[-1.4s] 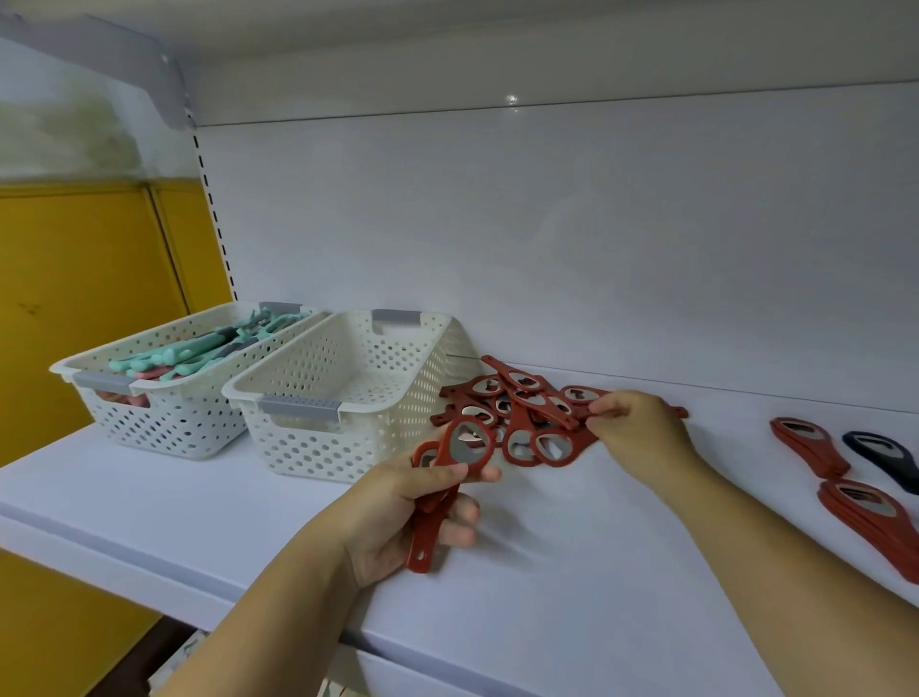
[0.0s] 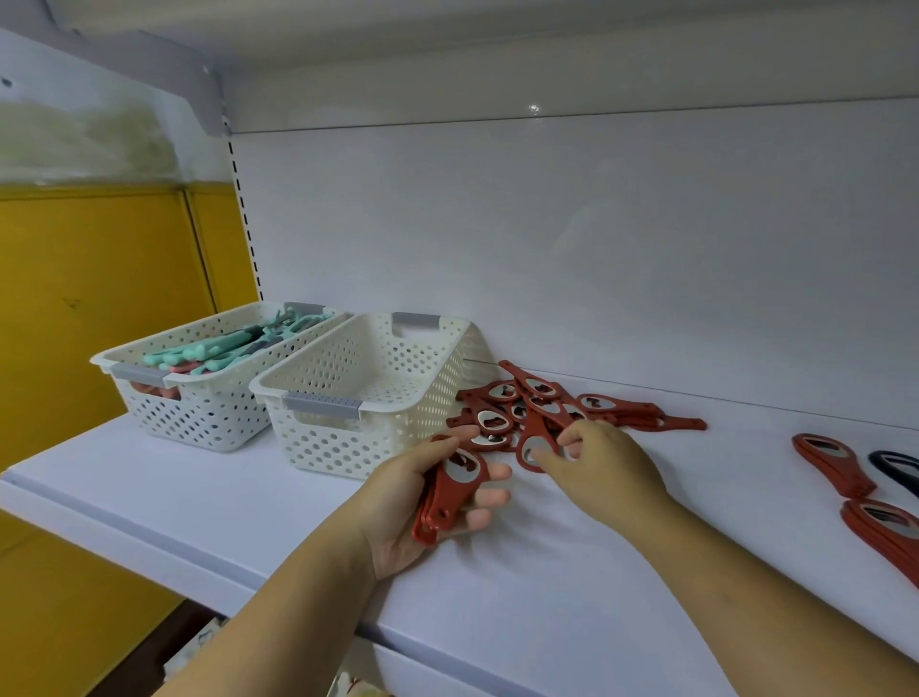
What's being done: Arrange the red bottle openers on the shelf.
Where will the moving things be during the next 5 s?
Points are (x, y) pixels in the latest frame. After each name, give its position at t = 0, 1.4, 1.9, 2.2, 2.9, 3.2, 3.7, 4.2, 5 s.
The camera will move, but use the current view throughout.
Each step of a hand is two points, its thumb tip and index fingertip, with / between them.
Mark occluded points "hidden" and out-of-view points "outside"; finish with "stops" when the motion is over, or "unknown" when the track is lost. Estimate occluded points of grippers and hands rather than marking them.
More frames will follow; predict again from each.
stack of red bottle openers: (448, 493) (496, 509) (831, 592) outside (887, 643) (883, 625) outside outside hidden
left hand: (465, 438)/(489, 430) (526, 448)/(526, 440) (882, 549)/(883, 557) outside (917, 688)/outside (909, 680)/outside (863, 594)/(882, 581) (780, 541)/(826, 560) (665, 449)/(684, 445)
right hand: (533, 445)/(558, 450) (538, 496)/(537, 529) outside outside outside/(836, 687) (834, 690)/outside outside (903, 559)/outside (647, 429)/(633, 413)

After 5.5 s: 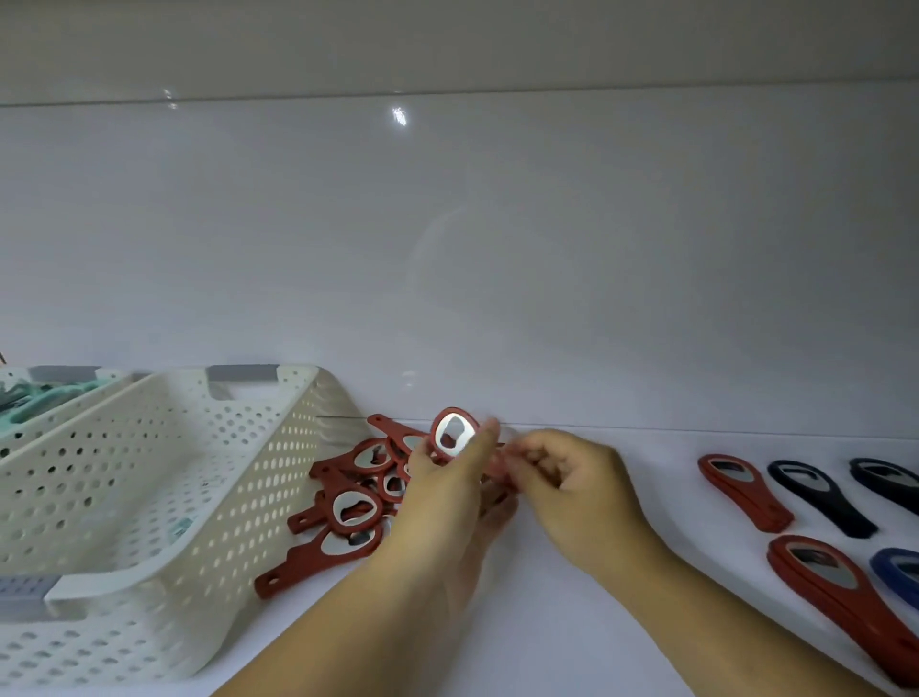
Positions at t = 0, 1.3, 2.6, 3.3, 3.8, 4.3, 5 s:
stack of red bottle openers: (465, 441) (427, 468) (446, 502) (446, 496) (451, 496) (447, 497) (514, 530)
left hand: (502, 422)/(490, 425) (396, 399)/(428, 414) (466, 422)/(489, 459) (457, 440)/(462, 451) (460, 423)/(462, 423) (451, 432)/(454, 437) (545, 463)/(541, 464)
right hand: (505, 457)/(495, 458) (510, 432)/(488, 430) (522, 447)/(504, 450) (537, 472)/(523, 460) (453, 498)/(443, 474) (523, 479)/(534, 492) (540, 557)/(546, 534)

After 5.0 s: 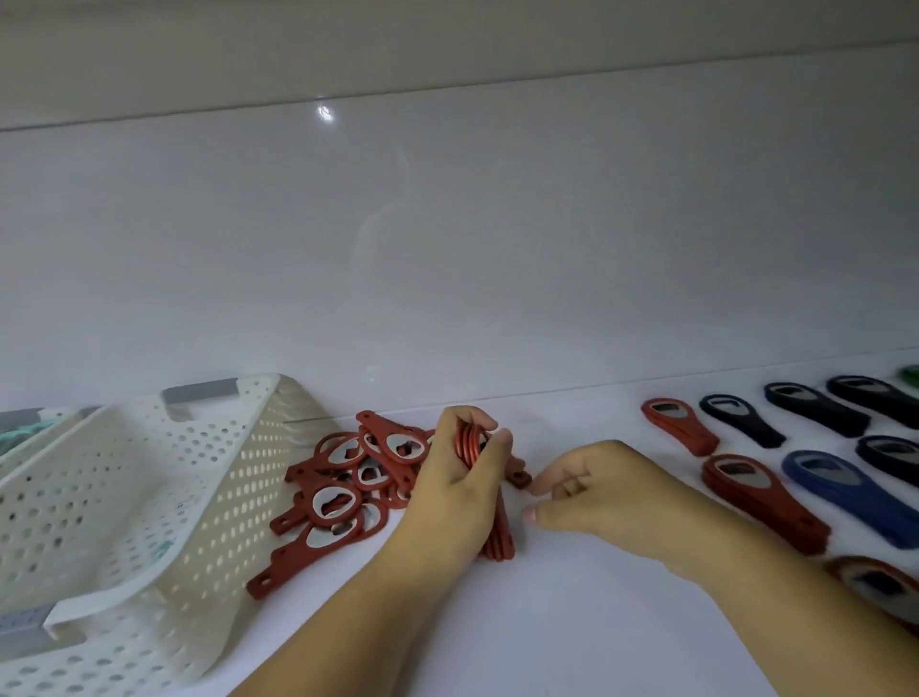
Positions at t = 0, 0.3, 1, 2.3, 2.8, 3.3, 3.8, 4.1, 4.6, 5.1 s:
stack of red bottle openers: (485, 492) (511, 478) (550, 482) (613, 441) (605, 432) stops
stack of red bottle openers: hidden hidden hidden hidden hidden (475, 449) (481, 449) (497, 390) (419, 473) (423, 476)
left hand: (504, 427)/(501, 429) (549, 437)/(538, 432) (567, 521)/(573, 432) (517, 463)/(512, 449) (452, 443)/(467, 435) (417, 433)/(425, 428) (463, 441)/(475, 440) (462, 422)/(482, 421) (417, 425)/(423, 419) (419, 432)/(427, 412)
right hand: (510, 510)/(513, 490) (501, 552)/(502, 531) (522, 540)/(549, 539) (625, 469)/(647, 450) (595, 436)/(633, 427) (492, 442)/(505, 450) (496, 438)/(500, 437) (525, 401)/(525, 398) (479, 442)/(479, 451) (471, 448)/(465, 431)

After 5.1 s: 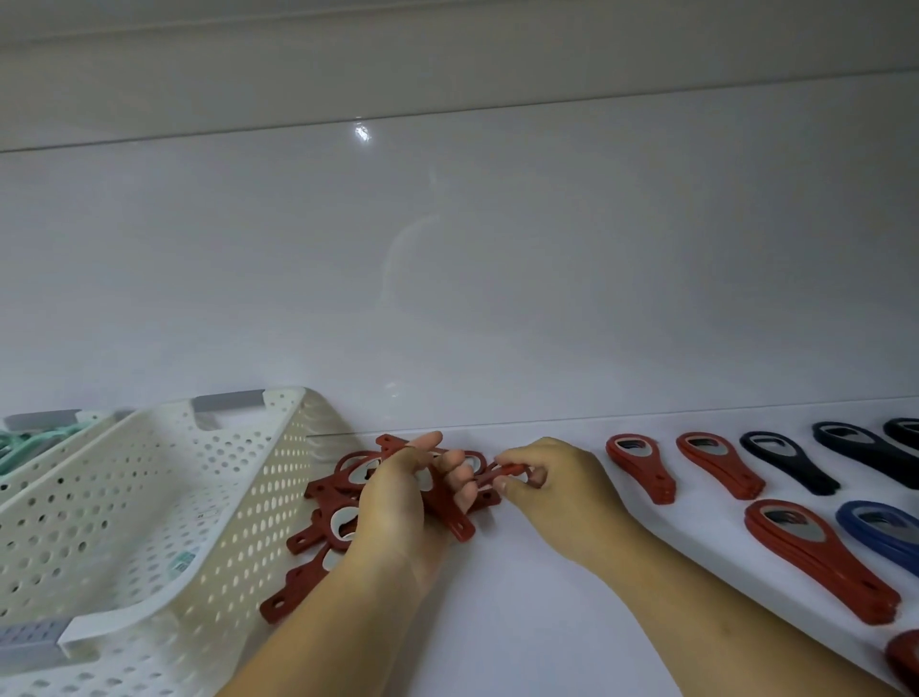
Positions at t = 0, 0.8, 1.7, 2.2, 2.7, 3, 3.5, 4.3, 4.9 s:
stack of red bottle openers: (444, 502) (437, 499) (458, 502) (429, 494) (447, 513) (443, 501) (493, 479) (520, 495) (584, 550)
left hand: (441, 455)/(451, 435) (440, 441)/(456, 447) (448, 426)/(486, 430) (385, 428)/(424, 424) (405, 433)/(444, 449) (425, 416)/(448, 429) (507, 433)/(515, 440) (545, 517)/(544, 442) (598, 553)/(592, 472)
right hand: (494, 474)/(488, 456) (494, 451)/(488, 459) (459, 476)/(452, 486) (477, 504)/(466, 497) (546, 423)/(534, 436) (447, 506)/(442, 509) (475, 553)/(475, 552) (501, 560)/(521, 556) (572, 600)/(616, 615)

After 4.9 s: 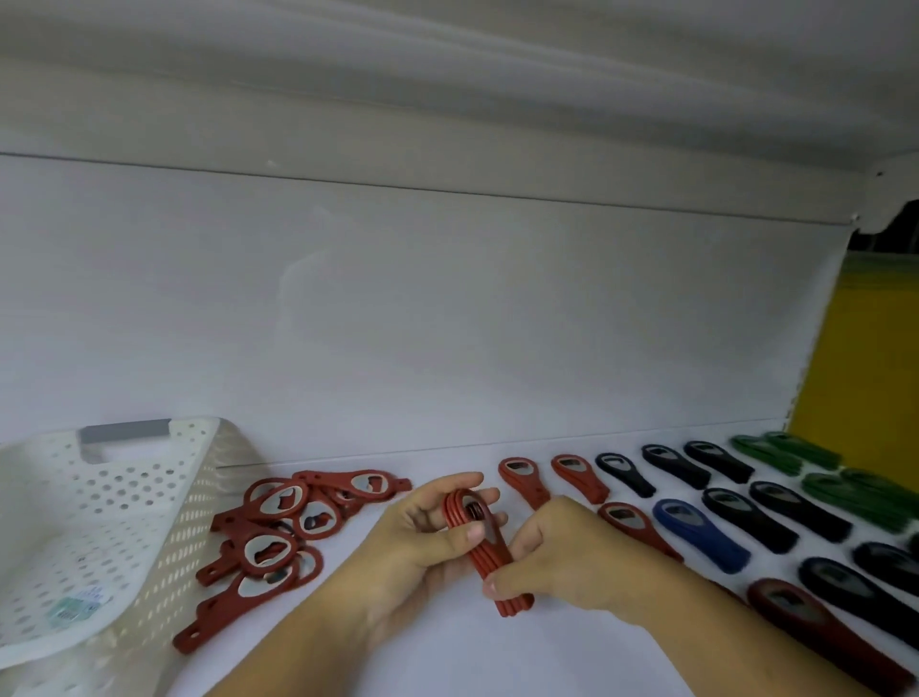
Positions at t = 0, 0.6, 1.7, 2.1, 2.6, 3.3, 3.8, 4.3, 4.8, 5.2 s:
stack of red bottle openers: (485, 549) (574, 545) stops
stack of red bottle openers: (359, 484) (359, 484) (351, 472) (375, 534) (283, 646) (273, 645) (263, 677) (269, 668) (265, 665) (255, 690)
left hand: (500, 540)/(494, 483) (492, 547)/(497, 535) (397, 493)/(426, 484) (383, 554)/(360, 525) (319, 637)/(332, 579) (289, 580)/(332, 570) (294, 568)/(340, 576) (236, 568)/(348, 575) (307, 635)/(343, 586) (301, 589)/(302, 581)
right hand: (477, 585)/(510, 594) (566, 573)/(603, 547) (392, 490)/(373, 484) (361, 487)/(344, 500) (393, 500)/(389, 474) (284, 552)/(307, 607) (320, 576)/(259, 553) (342, 489)/(326, 489) (345, 536)/(330, 505) (348, 498)/(338, 500)

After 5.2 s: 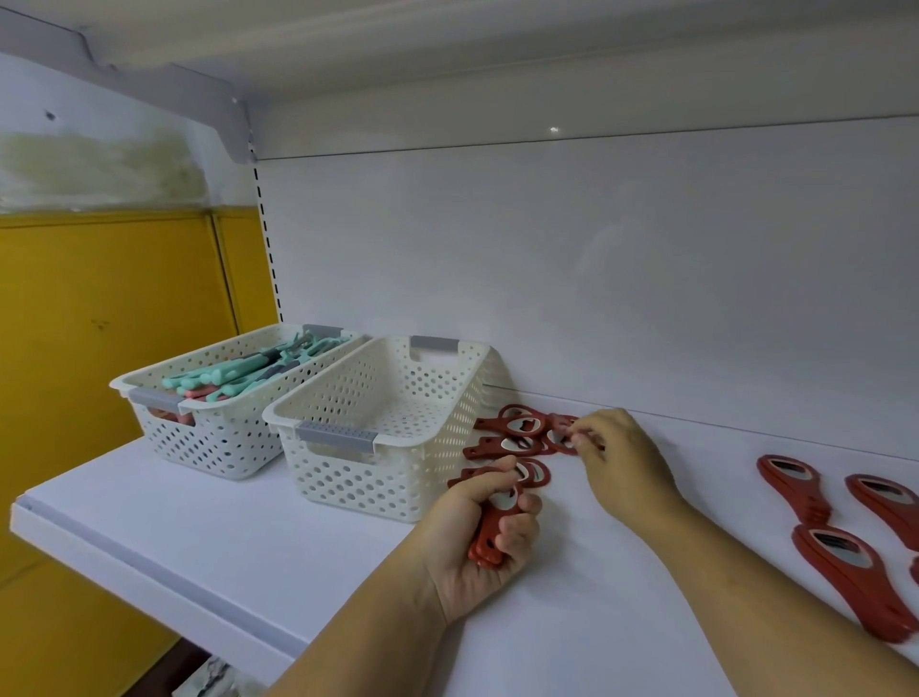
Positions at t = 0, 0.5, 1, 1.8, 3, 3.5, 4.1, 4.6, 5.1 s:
stack of red bottle openers: (492, 523) (518, 524) (534, 541) outside outside outside hidden hidden hidden
red bottle opener: hidden hidden (589, 435) (589, 435) (589, 435) (589, 435) (588, 428) (579, 432) (555, 428)
left hand: (531, 478)/(532, 473) (520, 442)/(566, 471) (558, 478)/(558, 473) outside (774, 556)/(795, 575) (754, 497)/(769, 507) (591, 448)/(596, 454) (581, 444)/(580, 386) (555, 440)/(566, 406)
right hand: (576, 433)/(568, 433) (525, 441)/(521, 449) (571, 581)/(585, 585) outside outside (769, 574)/(812, 643) (581, 457)/(563, 440) (611, 396)/(592, 407) (610, 443)/(603, 423)

